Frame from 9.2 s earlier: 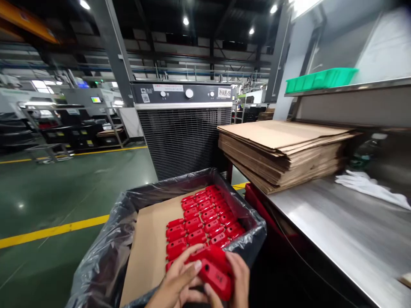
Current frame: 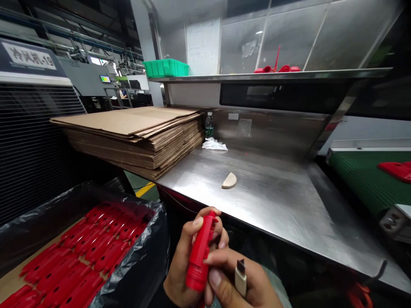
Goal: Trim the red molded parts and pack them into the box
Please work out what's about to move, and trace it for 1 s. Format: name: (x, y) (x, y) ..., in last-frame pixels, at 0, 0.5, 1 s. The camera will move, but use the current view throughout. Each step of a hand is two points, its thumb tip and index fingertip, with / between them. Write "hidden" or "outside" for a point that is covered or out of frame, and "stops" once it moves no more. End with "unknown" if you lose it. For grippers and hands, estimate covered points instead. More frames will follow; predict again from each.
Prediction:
red molded plastic part: (201, 252) (204, 245) (194, 240)
left hand: (201, 216)/(216, 216) (210, 226)/(188, 207) (171, 215)/(197, 207)

